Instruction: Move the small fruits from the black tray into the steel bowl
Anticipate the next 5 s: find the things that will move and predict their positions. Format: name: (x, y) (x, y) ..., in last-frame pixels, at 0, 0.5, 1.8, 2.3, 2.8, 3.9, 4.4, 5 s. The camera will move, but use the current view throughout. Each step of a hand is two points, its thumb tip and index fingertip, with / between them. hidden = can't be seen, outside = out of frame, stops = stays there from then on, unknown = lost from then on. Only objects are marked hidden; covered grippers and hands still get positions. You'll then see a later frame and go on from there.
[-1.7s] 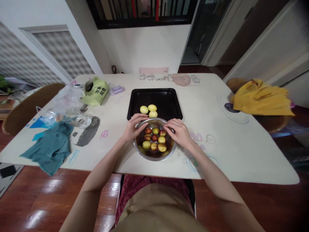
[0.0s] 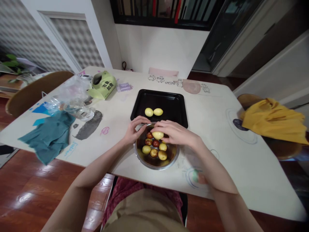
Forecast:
yellow oval fruit: (158, 111) (158, 111) (159, 112) (159, 114) (163, 115) (164, 141) stops
left hand: (147, 126)/(151, 124) (148, 127)/(152, 126) (146, 123)/(150, 124) (146, 123)/(150, 123) (155, 144)/(165, 138) (153, 143)/(154, 137) (155, 146)/(161, 134) (149, 115)/(152, 109)
right hand: (161, 138)/(151, 135) (160, 140)/(149, 138) (162, 119)/(156, 112) (161, 119)/(156, 113) (164, 119)/(159, 112) (167, 147)/(162, 140) (164, 151)/(160, 139) (180, 133)/(176, 131)

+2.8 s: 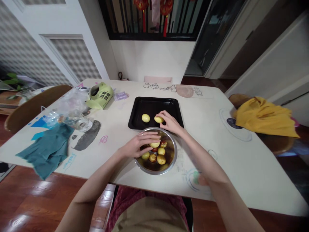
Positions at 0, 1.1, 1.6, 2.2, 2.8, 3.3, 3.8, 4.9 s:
yellow oval fruit: (159, 119) (162, 145) stops
greenish yellow oval fruit: (146, 118) (146, 118) (146, 118) (146, 118) (143, 117) (147, 149) (151, 154) (153, 155)
left hand: (152, 149)/(162, 142) (151, 148)/(152, 142) (153, 150)/(158, 138) (146, 121)/(149, 115) (146, 121)/(144, 113) (153, 156)/(152, 142) (153, 158)/(153, 150) (154, 159)/(153, 149)
right hand: (161, 124)/(155, 118) (165, 151)/(159, 145) (162, 155)/(157, 143) (176, 136)/(172, 134) (174, 137)/(170, 138) (173, 138)/(169, 139) (163, 157)/(155, 148) (166, 152)/(159, 143)

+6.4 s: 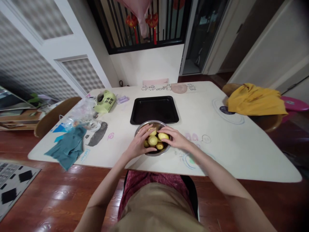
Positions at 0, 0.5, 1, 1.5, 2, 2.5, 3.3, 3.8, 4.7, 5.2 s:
yellow oval fruit: (163, 137) (162, 136) (158, 134) (159, 134) (159, 135) (163, 136) (158, 134) stops
left hand: (157, 150)/(157, 130) (157, 147)/(158, 133) (155, 146)/(152, 132) (155, 147)/(152, 132) (142, 137)/(142, 129) (148, 144)/(147, 132) (153, 145)/(152, 135) (153, 146)/(152, 134) (138, 135)/(138, 128) (154, 141)/(144, 125)
right hand: (161, 140)/(157, 133) (162, 140)/(160, 135) (156, 137)/(156, 132) (158, 139)/(156, 132) (165, 137)/(163, 133) (163, 139)/(162, 133) (161, 136)/(155, 132) (161, 137)/(154, 130) (169, 137)/(172, 141) (166, 140)/(163, 139)

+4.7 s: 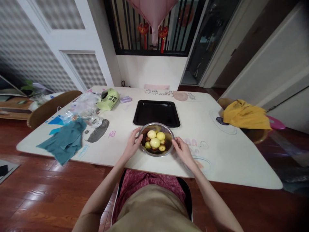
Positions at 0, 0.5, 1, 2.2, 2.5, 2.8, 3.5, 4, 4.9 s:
steel bowl: (156, 139) (158, 139) (159, 114) (165, 108) (168, 108) (171, 108) (177, 106) (170, 120) (159, 128)
pale yellow oval fruit: (152, 134) (152, 134) hidden hidden (153, 118) (153, 117) hidden hidden (151, 115)
yellow oval fruit: (161, 136) (161, 135) (160, 114) (160, 111) (162, 111) (160, 111) (154, 104) stops
greenish yellow oval fruit: (155, 143) (156, 142) (156, 121) (158, 118) (159, 119) (158, 119) (157, 120) (156, 120) (153, 120)
oblong mottled yellow jujube: (162, 148) (163, 147) (165, 120) hidden hidden hidden hidden hidden (173, 116)
left hand: (142, 135)/(142, 128) (157, 142)/(149, 126) (163, 122)/(159, 108) (158, 122)/(155, 110) (158, 122)/(155, 110) (157, 121)/(155, 111) (157, 122)/(155, 112) (146, 114)/(148, 111) (141, 117)/(144, 116)
right hand: (172, 140)/(173, 144) (168, 143)/(165, 141) (169, 115)/(166, 117) (172, 106)/(172, 104) (174, 106)/(175, 103) (177, 105)/(177, 103) (181, 103)/(178, 98) (175, 112)/(170, 109) (174, 113)/(171, 113)

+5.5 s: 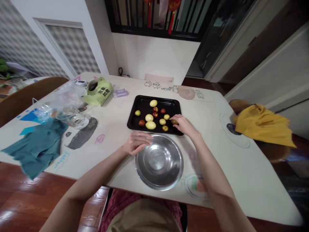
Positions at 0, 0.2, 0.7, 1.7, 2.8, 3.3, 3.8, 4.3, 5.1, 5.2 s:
oblong mottled yellow jujube: (174, 121) (168, 123) (159, 144) (157, 142) stops
round mottled yellow jujube: (165, 128) (165, 128) (165, 128) (165, 128) (165, 128) (165, 128) (171, 124) (155, 142) (150, 145) (150, 144)
left hand: (145, 145)/(152, 147) (146, 146)/(149, 149) (143, 141)/(146, 144) (143, 139)/(148, 144) (142, 138)/(148, 142) (142, 137)/(148, 142) (142, 138)/(148, 142) (143, 138)/(148, 143) (142, 137)/(150, 139) (140, 133)/(150, 131)
right hand: (173, 125)/(168, 121) (166, 127)/(161, 122) (159, 148)/(152, 147) (158, 146)/(154, 143) (167, 129)/(161, 126) (169, 129)/(160, 127) (172, 128)/(167, 123) (155, 147)/(148, 142) (152, 148)/(148, 143) (152, 147)/(148, 141)

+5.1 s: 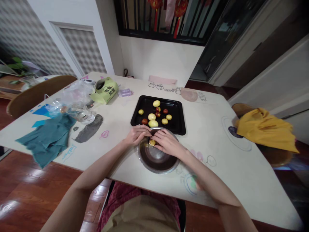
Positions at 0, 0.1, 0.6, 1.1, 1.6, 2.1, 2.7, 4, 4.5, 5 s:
yellow-green jujube: (165, 121) (165, 121) (165, 121) (166, 122) (167, 125) (169, 125) (157, 142) (151, 150) stops
red-brown jujube: (144, 121) (144, 121) (145, 121) (143, 121) (142, 120) (144, 121) (149, 123) (150, 130) (152, 136) (163, 142)
left hand: (145, 134)/(152, 136) (144, 130)/(153, 129) (147, 126)/(149, 117) (145, 125)/(147, 122) (147, 126)/(146, 126) (144, 123)/(147, 122) (147, 128)/(151, 125) (152, 135)/(153, 128) (153, 144)/(150, 135) (154, 140)/(156, 137)
right hand: (154, 146)/(151, 141) (154, 145)/(151, 138) (172, 123)/(165, 119) (169, 126)/(163, 122) (168, 127)/(165, 122) (168, 127)/(165, 124) (156, 146)/(152, 142) (157, 138)/(151, 137) (154, 140)/(148, 138) (167, 144)/(162, 144)

